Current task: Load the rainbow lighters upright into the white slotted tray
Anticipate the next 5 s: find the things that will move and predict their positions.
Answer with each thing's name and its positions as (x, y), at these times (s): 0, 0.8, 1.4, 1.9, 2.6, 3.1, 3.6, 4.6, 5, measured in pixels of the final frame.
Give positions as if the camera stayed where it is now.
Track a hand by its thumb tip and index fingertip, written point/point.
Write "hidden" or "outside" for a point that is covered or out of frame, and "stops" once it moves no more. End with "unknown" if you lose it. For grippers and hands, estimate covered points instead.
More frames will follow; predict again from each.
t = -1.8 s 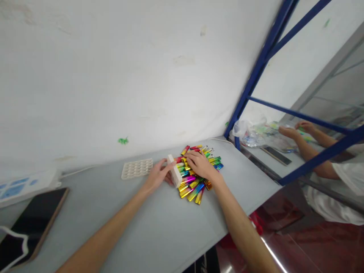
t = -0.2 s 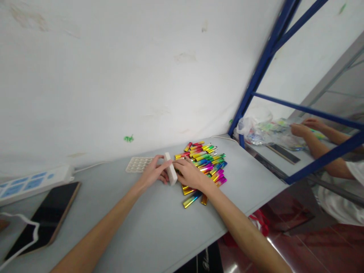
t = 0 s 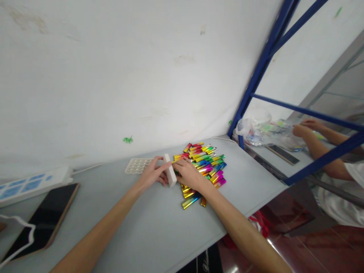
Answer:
white slotted tray half: (169, 170) (138, 193) (140, 185) (143, 187) (148, 188) (147, 193) (146, 192) (143, 197) (143, 196)
white slotted tray half: (139, 165) (139, 165) (138, 168) (138, 172) (142, 172) (139, 175) (137, 175) (130, 177) (132, 175)
left hand: (173, 162)/(167, 161) (134, 201)/(132, 187) (134, 193)/(135, 184) (140, 195)/(139, 182) (134, 183)/(138, 181) (136, 184)/(135, 187) (134, 184)/(135, 186) (127, 190)/(132, 192) (130, 187)/(133, 190)
right hand: (172, 175)/(170, 172) (170, 174)/(170, 174) (147, 179)/(146, 172) (155, 175)/(152, 172) (161, 174)/(157, 176) (158, 179)/(155, 180) (157, 179)/(154, 181) (155, 182)/(152, 183) (155, 182)/(153, 182)

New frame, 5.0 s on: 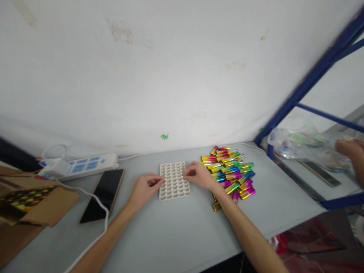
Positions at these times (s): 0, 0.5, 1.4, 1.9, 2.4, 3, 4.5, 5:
white slotted tray half: (175, 189) (173, 188) (175, 189) (178, 189) (179, 191) (184, 196) (186, 198) (187, 197)
white slotted tray half: (173, 171) (178, 169) (180, 172) (186, 175) (182, 182) stops
red and gold lighter: hidden hidden hidden hidden (215, 159) (204, 153) hidden (172, 170)
left hand: (165, 179)/(164, 182) (164, 179)/(163, 181) (166, 180)/(163, 182) (170, 182)/(168, 183) (169, 183)/(169, 184) (173, 186)/(173, 189) (174, 189)/(176, 191) (174, 189)/(176, 191)
right hand: (184, 178)/(183, 178) (184, 177)/(183, 179) (185, 176)/(183, 178) (188, 176)/(185, 178) (209, 154)/(206, 153) (204, 154)/(205, 153) unknown

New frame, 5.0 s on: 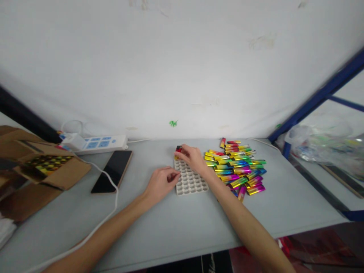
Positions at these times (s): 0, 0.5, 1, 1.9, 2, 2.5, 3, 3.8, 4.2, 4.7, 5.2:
red and gold lighter: hidden hidden (215, 151) (195, 154) (193, 154) (196, 157) (193, 155) (176, 156) stops
red and gold lighter: hidden hidden hidden hidden hidden hidden hidden hidden hidden (221, 142) (213, 151)
right hand: (173, 153)/(178, 156) (174, 159)/(175, 156) (216, 151)/(216, 150) (191, 147)/(188, 153) (190, 149)/(185, 153) (186, 153)/(191, 164) (185, 152)/(187, 159) (174, 157)/(176, 156) (182, 157)/(184, 157) (224, 142)/(219, 141) (211, 154)/(210, 151)

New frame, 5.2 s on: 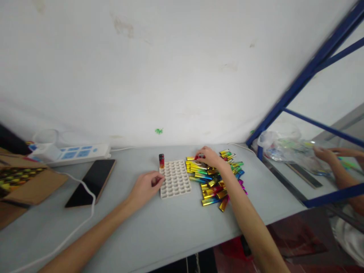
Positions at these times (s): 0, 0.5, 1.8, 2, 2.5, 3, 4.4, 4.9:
red and gold lighter: (198, 157) (181, 155) (174, 164) (169, 168) (162, 167) (162, 164) stops
right hand: (197, 160)/(195, 157) (189, 152)/(189, 151) (169, 162)/(172, 167) (167, 163)/(171, 167) (160, 168)/(162, 168) (198, 150)/(201, 150) (177, 155)/(175, 170) (172, 160)/(180, 173)

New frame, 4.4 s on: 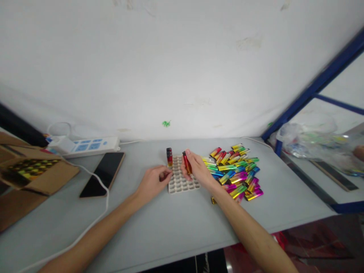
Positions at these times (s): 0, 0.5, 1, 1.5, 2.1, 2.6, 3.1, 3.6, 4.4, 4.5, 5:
white slotted tray half: (178, 165) (178, 165) (178, 165) (178, 165) (178, 165) (182, 165) (186, 163) (178, 168) stops
red and gold lighter: (187, 163) (190, 160) (180, 157) (171, 165) (169, 162) stops
red and gold lighter: hidden hidden hidden hidden hidden hidden hidden (216, 150) (193, 155) (193, 154) (189, 156)
right hand: (186, 149)/(183, 164) (180, 154)/(188, 168) (175, 157)/(177, 161) (169, 163)/(172, 166) (176, 171)/(176, 164) (193, 170)/(191, 171) (193, 166)/(191, 165) (210, 152)/(213, 146) (188, 146)/(189, 157) (185, 149)/(191, 162) (182, 153)/(184, 160)

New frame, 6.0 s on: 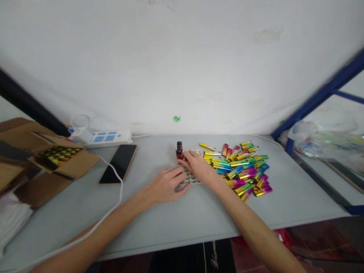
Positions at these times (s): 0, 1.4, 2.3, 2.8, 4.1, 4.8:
red and gold lighter: hidden (210, 144) (192, 154) (184, 160) (180, 162) (180, 162)
left hand: (187, 183)/(184, 186) (174, 162)/(165, 172) (175, 160)/(166, 171) (173, 171)/(167, 175) (183, 185)/(168, 178) (183, 183)/(168, 177)
right hand: (178, 162)/(180, 161) (207, 139)/(207, 148) (187, 154)/(191, 161) (181, 163)/(183, 164) (221, 148)/(222, 145) unknown

